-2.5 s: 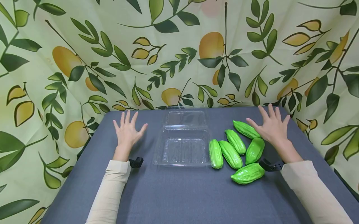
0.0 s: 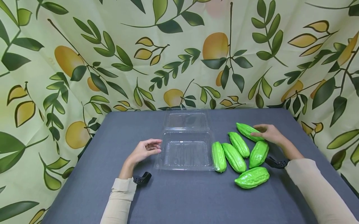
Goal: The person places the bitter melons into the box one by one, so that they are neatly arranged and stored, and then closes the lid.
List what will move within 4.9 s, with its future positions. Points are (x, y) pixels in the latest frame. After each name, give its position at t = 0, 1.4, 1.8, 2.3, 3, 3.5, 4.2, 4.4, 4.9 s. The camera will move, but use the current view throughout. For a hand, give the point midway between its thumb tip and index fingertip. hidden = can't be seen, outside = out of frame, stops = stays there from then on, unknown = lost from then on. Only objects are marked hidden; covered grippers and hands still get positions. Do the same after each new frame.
green bitter melon: (250, 132) (248, 127) (244, 127) (242, 128) (238, 128) (232, 129) (223, 132) (220, 133) (213, 135)
right hand: (255, 131) (253, 125) (250, 126) (247, 127) (244, 126) (239, 128) (230, 132) (227, 133) (220, 136)

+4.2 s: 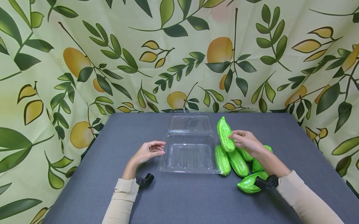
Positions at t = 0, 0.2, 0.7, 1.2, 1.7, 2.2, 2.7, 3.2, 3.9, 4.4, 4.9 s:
green bitter melon: (226, 135) (223, 136) (216, 138) (208, 140) (201, 144) (195, 147) (189, 150) (183, 153) (177, 153) (173, 154) (172, 155)
right hand: (233, 135) (230, 136) (223, 138) (215, 141) (208, 144) (200, 147) (194, 151) (187, 154) (181, 155) (176, 156) (177, 158)

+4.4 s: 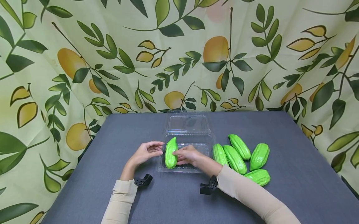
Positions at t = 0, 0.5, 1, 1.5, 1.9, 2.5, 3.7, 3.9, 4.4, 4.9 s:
right hand: (174, 156) (175, 158) (180, 157) (184, 154) (189, 152) (200, 150) (234, 161) (238, 162) (252, 167) (258, 174)

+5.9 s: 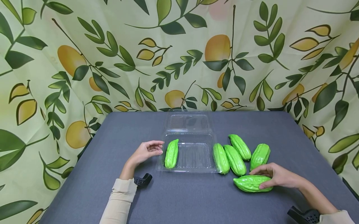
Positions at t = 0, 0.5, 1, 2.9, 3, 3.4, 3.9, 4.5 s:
green bitter melon: (254, 184) (251, 180) (248, 173) (225, 151) (223, 150) (219, 147) (214, 144) (206, 143)
right hand: (258, 182) (256, 178) (253, 171) (231, 147) (230, 147) (225, 145) (217, 144) (210, 143)

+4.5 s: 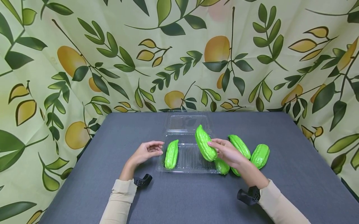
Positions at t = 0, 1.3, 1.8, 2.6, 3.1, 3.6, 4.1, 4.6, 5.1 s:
green bitter melon: (206, 144) (190, 147) (185, 150) (183, 154) stops
right hand: (210, 144) (191, 148) (187, 151) (186, 154) (187, 155) (189, 154) (193, 151) (198, 151) (207, 150)

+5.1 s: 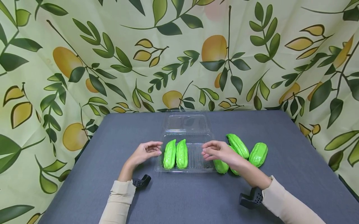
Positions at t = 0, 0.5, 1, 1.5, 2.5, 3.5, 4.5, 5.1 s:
green bitter melon: (258, 155) (258, 155) (258, 155) (258, 155) (258, 155) (258, 155) (258, 160) (261, 163)
right hand: (205, 150) (215, 149) (226, 148) (234, 149) (253, 141) (264, 143) (266, 152) (266, 161)

